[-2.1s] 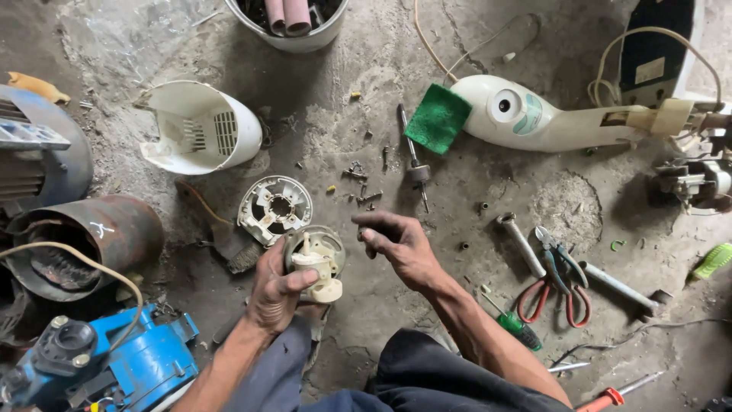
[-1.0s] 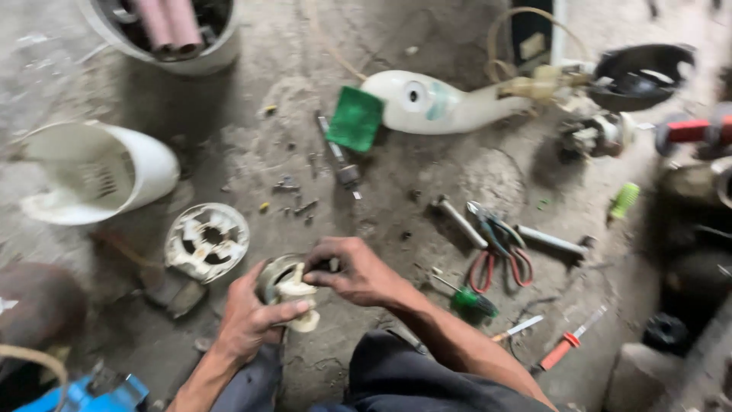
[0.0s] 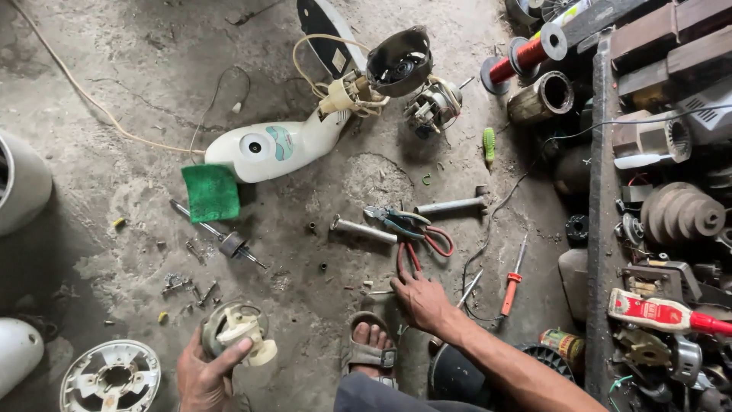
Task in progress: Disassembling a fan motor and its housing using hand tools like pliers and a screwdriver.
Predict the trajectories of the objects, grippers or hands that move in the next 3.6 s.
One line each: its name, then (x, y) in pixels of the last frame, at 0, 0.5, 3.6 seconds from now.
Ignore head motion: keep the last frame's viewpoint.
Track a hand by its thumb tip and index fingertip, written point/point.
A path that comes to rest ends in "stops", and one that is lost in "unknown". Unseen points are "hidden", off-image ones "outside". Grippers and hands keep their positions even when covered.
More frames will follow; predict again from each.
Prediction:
green and black handled screwdriver: (403, 291) (402, 294) (404, 203)
right hand: (402, 301)/(396, 281) (401, 313)/(393, 295) (402, 218)/(412, 193)

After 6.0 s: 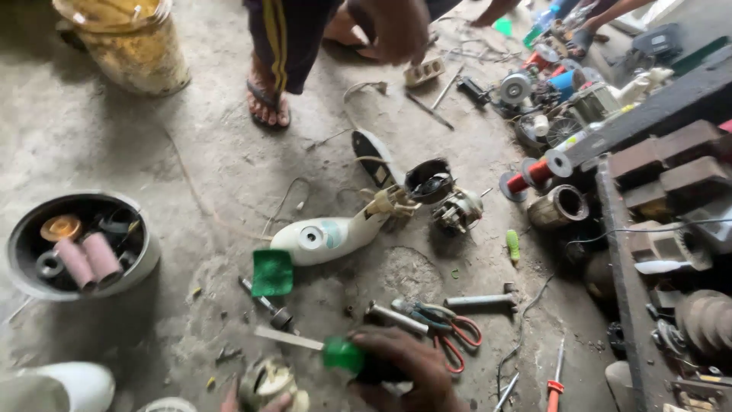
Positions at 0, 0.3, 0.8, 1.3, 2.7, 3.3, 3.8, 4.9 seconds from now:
metal motor end cover with white plastic gearbox: (270, 385) (241, 341) (244, 346) (248, 351) (252, 358) (266, 365) (266, 373) (280, 387)
green and black handled screwdriver: (343, 355) (338, 340) (322, 347) (318, 345) (336, 360) (344, 357) (339, 375) (348, 382)
left hand: (282, 391)/(262, 362) (267, 361)/(236, 316) (271, 370)/(246, 331) (276, 372)/(251, 340) (284, 368)/(243, 351) (294, 376)/(255, 354) (295, 385)/(257, 361) (305, 403)/(274, 377)
right hand: (352, 386)/(353, 337) (353, 366)/(348, 332) (341, 365)/(327, 339) (340, 364)/(322, 339) (351, 373)/(352, 335) (355, 368)/(363, 329) (337, 390)/(342, 357) (340, 398)/(354, 375)

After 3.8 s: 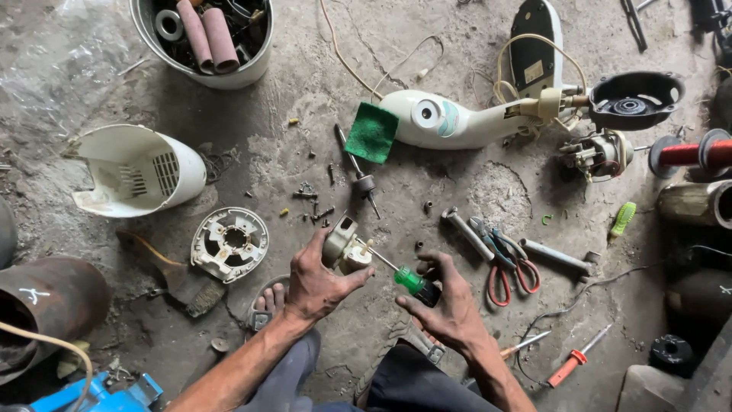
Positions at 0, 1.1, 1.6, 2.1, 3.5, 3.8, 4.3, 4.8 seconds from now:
metal motor end cover with white plastic gearbox: (347, 248) (350, 264) (347, 267) (346, 264) (342, 270) (341, 268) (329, 274) (208, 284)
green and black handled screwdriver: (409, 280) (408, 288) (402, 292) (403, 289) (398, 294) (397, 292) (386, 296) (348, 226)
left hand: (369, 272)/(342, 234) (368, 288)/(347, 253) (364, 288)/(344, 254) (372, 285)/(345, 255) (359, 291)/(338, 257) (358, 292)/(337, 256) (349, 297)/(326, 264) (219, 295)/(195, 272)
right hand: (404, 292)/(417, 266) (397, 297)/(415, 284) (391, 302)/(410, 277) (391, 293)/(413, 274) (384, 302)/(399, 286) (386, 302)/(398, 284) (381, 298)/(377, 287) (306, 227)/(296, 216)

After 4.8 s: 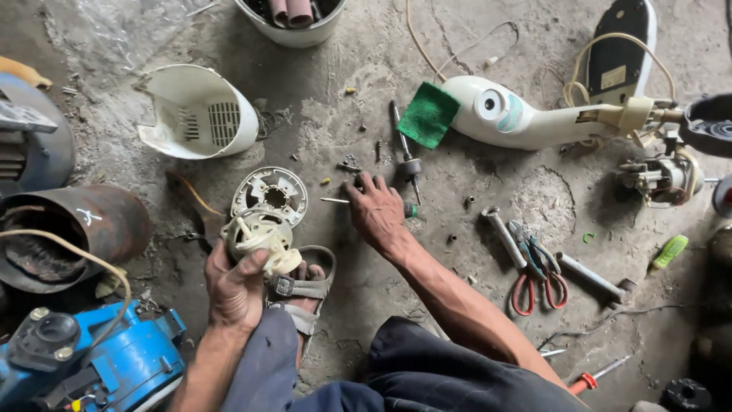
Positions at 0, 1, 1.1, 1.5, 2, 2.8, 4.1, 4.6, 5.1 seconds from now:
metal motor end cover with white plastic gearbox: (261, 240) (342, 236) (347, 239) (346, 251) (354, 258) (365, 296) (377, 240) (377, 240) (367, 252)
green and black handled screwdriver: (400, 209) (403, 264) (403, 265) (398, 287) (404, 286) (414, 284) (453, 276) (445, 279) (433, 276)
left hand: (270, 253)/(250, 226) (347, 253)/(341, 219) (353, 254)/(345, 217) (373, 277)/(352, 236) (386, 280)/(364, 242) (367, 271)/(370, 270) (385, 239)/(380, 239) (387, 248)/(380, 241) (380, 249)/(368, 250)
right hand: (358, 202)/(351, 189) (370, 253)/(371, 245) (368, 248)/(369, 241) (366, 264)/(369, 263) (374, 274)/(372, 272) (385, 293)/(374, 266) (456, 283)/(457, 271) (441, 292)/(457, 263) (440, 288)/(454, 268)

